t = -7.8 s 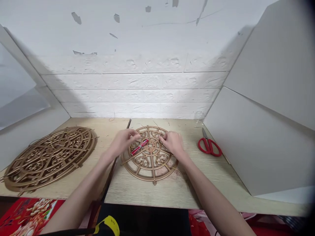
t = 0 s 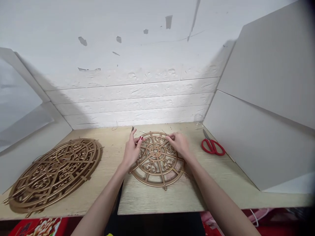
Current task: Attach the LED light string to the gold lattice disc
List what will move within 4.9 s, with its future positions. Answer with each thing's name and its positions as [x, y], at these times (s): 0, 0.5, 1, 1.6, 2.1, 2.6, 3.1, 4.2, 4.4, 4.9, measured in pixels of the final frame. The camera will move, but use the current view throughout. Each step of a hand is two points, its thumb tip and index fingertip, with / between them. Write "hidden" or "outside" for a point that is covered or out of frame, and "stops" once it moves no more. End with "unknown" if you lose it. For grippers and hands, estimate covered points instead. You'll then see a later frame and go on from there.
small red LED light: [141, 139] [142, 139] [142, 137] [148, 140] [151, 143] [150, 143] [150, 144] [143, 145] [140, 144] [135, 141]
thin gold string: [165, 134] [164, 131] [175, 132] [154, 138] [154, 141] [153, 141] [153, 142] [153, 133] stops
left hand: [142, 139]/[136, 128] [143, 139]/[141, 131] [144, 139]/[144, 136] [149, 142]/[152, 137] [152, 144]/[152, 134] [152, 145]/[154, 138] [152, 146]/[154, 139] [145, 138]/[142, 134] [140, 136]/[136, 132] [133, 134]/[129, 131]
right hand: [166, 136]/[169, 139] [167, 134]/[166, 137] [182, 123]/[182, 122] [154, 140]/[154, 140] [154, 141]/[153, 141] [154, 141]/[152, 142] [155, 142]/[151, 142] [162, 133]/[161, 136] [171, 126]/[168, 132] [172, 136]/[175, 142]

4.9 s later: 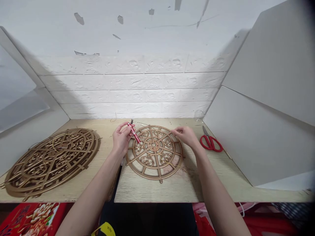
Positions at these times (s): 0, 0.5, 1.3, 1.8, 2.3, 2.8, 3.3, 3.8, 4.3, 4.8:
thin gold string: [153, 127] [143, 126] stops
right hand: [172, 131]/[174, 136] [177, 143]/[176, 141] [176, 144]/[175, 141] [179, 146]/[177, 145] [174, 143]/[174, 140] [179, 146]/[173, 140] [197, 123]/[195, 114] [182, 142]/[179, 138] [181, 143]/[181, 144] [179, 143]/[180, 144]

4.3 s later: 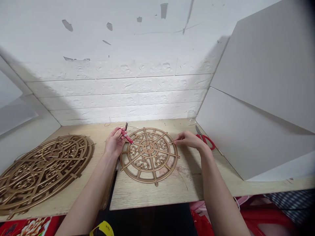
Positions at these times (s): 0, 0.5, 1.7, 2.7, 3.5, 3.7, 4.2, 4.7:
small red LED light: [127, 138] [128, 137] [136, 138] [138, 140] [140, 141] stops
thin gold string: [138, 128] [139, 128] [145, 138] [145, 145] [144, 146] [142, 147] [144, 148] [143, 149]
left hand: [122, 130]/[120, 128] [122, 131]/[120, 128] [130, 133]/[129, 132] [132, 134]/[131, 134] [134, 136]/[133, 135] [134, 136]/[132, 136] stops
right hand: [175, 144]/[175, 144] [173, 144]/[174, 144] [147, 142]/[146, 142] [144, 146]/[146, 149] [144, 147]/[141, 142] [144, 148]/[139, 145] [145, 150]/[141, 148] [143, 151]/[140, 150]

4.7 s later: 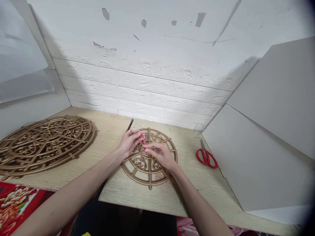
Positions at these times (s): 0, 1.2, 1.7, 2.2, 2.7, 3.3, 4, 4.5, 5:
small red LED light: [143, 142] [143, 141] [144, 141] [143, 139] [138, 136] [137, 136] [139, 138] stops
thin gold string: [145, 148] [144, 148] [144, 149] [145, 148] [168, 139] [157, 158] [156, 159] [157, 162] [156, 161]
left hand: [141, 132]/[138, 133] [141, 131]/[137, 131] [141, 132]/[139, 131] [139, 130]/[137, 128] [133, 127]/[131, 125] [133, 127]/[130, 125] [135, 129]/[134, 127] stops
right hand: [145, 150]/[142, 148] [147, 149]/[142, 148] [145, 151]/[142, 149] [146, 150]/[143, 149] [177, 131]/[179, 126] [158, 154]/[150, 157] [155, 157]/[152, 158] [154, 156]/[153, 158] [154, 159]/[151, 157]

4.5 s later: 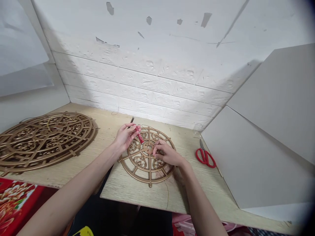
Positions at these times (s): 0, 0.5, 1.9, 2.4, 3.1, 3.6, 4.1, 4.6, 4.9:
thin gold string: [157, 160] [156, 160] [151, 145] [161, 135] [168, 138] [163, 137] [148, 147] stops
left hand: [136, 126]/[134, 125] [136, 126]/[134, 124] [136, 128]/[135, 126] [135, 127]/[134, 125] [135, 127]/[134, 125] [135, 127]/[134, 126] [138, 129]/[137, 128] stops
right hand: [154, 155]/[153, 156] [154, 158]/[151, 155] [152, 143]/[151, 142] [168, 132]/[167, 131] [190, 128]/[190, 127] [174, 131]/[173, 130] [147, 146]/[148, 149] stops

